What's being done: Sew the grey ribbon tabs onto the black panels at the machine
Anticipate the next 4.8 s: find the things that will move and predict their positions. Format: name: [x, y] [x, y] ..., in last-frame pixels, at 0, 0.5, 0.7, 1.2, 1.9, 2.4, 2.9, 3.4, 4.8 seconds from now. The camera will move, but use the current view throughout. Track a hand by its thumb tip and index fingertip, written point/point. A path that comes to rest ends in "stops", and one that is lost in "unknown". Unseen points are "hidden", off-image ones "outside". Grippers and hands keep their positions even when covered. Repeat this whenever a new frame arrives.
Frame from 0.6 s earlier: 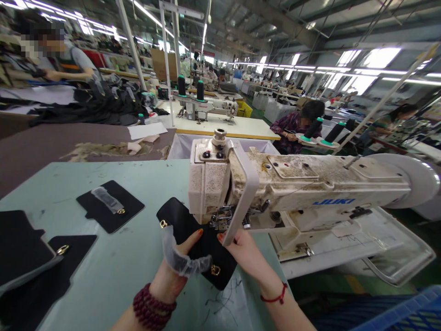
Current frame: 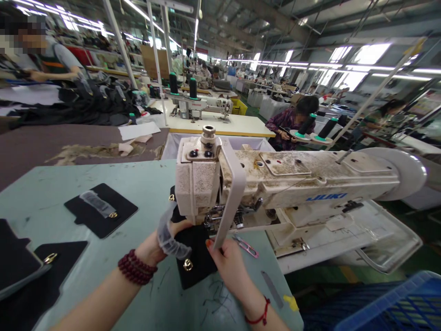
black panel with grey wrapped handle and gold rings: [191, 239] [181, 242] [179, 241] [181, 242] [181, 236] [180, 229] [176, 221] [165, 223] [156, 247]
left hand: [203, 217]/[205, 208] [184, 217]/[185, 211] [179, 214]/[179, 207] unknown
right hand: [209, 241]/[213, 258] [204, 246]/[200, 259] [203, 247]/[198, 258] [203, 262]/[194, 278] [204, 249]/[198, 266] [204, 236]/[198, 252] [204, 228]/[194, 242] [206, 232]/[195, 243] [200, 233]/[205, 252]

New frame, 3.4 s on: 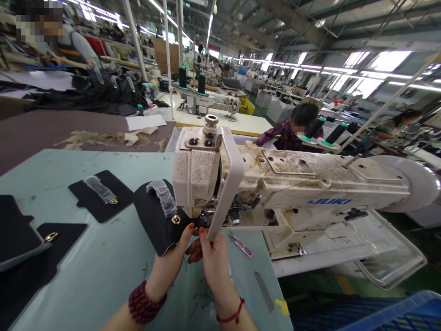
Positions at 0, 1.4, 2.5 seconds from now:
black panel with grey wrapped handle and gold rings: [162, 213] [151, 236] [149, 237]
right hand: [202, 227]/[190, 236] [195, 226]/[199, 246] [200, 237]/[193, 254]

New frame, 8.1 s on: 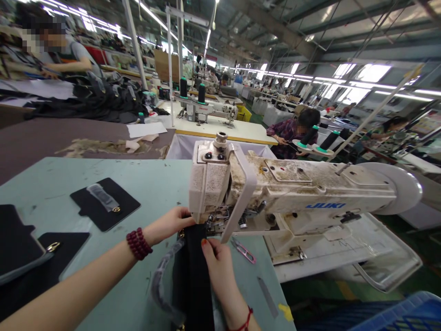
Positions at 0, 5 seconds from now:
black panel with grey wrapped handle and gold rings: [192, 280] [126, 302]
left hand: [204, 219]/[203, 228] [130, 254]/[134, 238]

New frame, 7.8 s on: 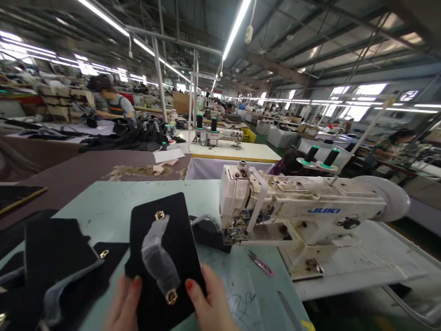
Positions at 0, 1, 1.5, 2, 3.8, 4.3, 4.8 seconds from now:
black panel with grey wrapped handle and gold rings: [164, 259] [206, 227] [207, 226] [207, 223] [202, 223] [201, 225] [198, 241]
left hand: [155, 280]/[165, 270] [206, 230]/[208, 233] [211, 238]/[205, 247] [210, 234]/[205, 243] [211, 238]/[207, 252] [211, 240]/[208, 254] [216, 258]/[216, 265]
right hand: [188, 280]/[184, 270] [225, 240]/[223, 259] [225, 242]/[221, 257] [225, 236]/[220, 251] [383, 185]/[383, 191] [387, 181]/[387, 187] unknown

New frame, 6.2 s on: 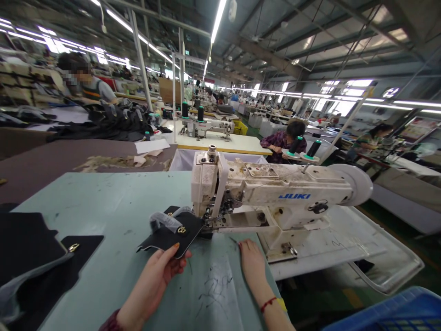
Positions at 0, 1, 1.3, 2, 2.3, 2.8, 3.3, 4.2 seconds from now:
black panel with grey wrapped handle and gold rings: [172, 231] [175, 235] [176, 238] [161, 249] [160, 242] [162, 238] stops
pink thread snips: [240, 246] [231, 247] stops
left hand: [182, 245]/[181, 248] [163, 253]/[171, 240] [183, 241]/[192, 214] [188, 242]/[193, 224] [189, 234]/[193, 220] [190, 237]/[192, 219] [190, 231]/[193, 221] [191, 233]/[191, 222]

